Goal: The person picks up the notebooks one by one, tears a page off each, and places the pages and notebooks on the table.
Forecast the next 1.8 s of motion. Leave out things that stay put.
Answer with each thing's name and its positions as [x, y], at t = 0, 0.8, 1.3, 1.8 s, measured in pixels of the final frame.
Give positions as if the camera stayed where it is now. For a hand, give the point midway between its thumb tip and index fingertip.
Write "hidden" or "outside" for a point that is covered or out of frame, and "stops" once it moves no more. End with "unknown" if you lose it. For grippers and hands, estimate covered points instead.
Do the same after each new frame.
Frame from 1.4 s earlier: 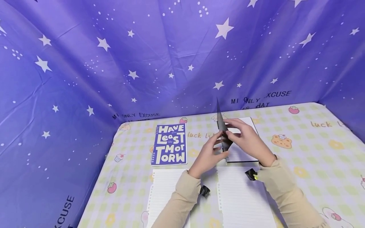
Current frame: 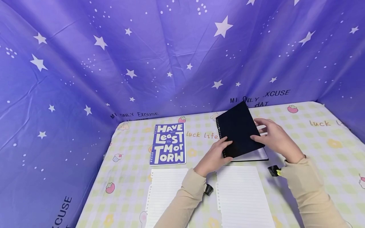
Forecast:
right hand: [257, 128] [264, 135] [264, 139] [261, 142]

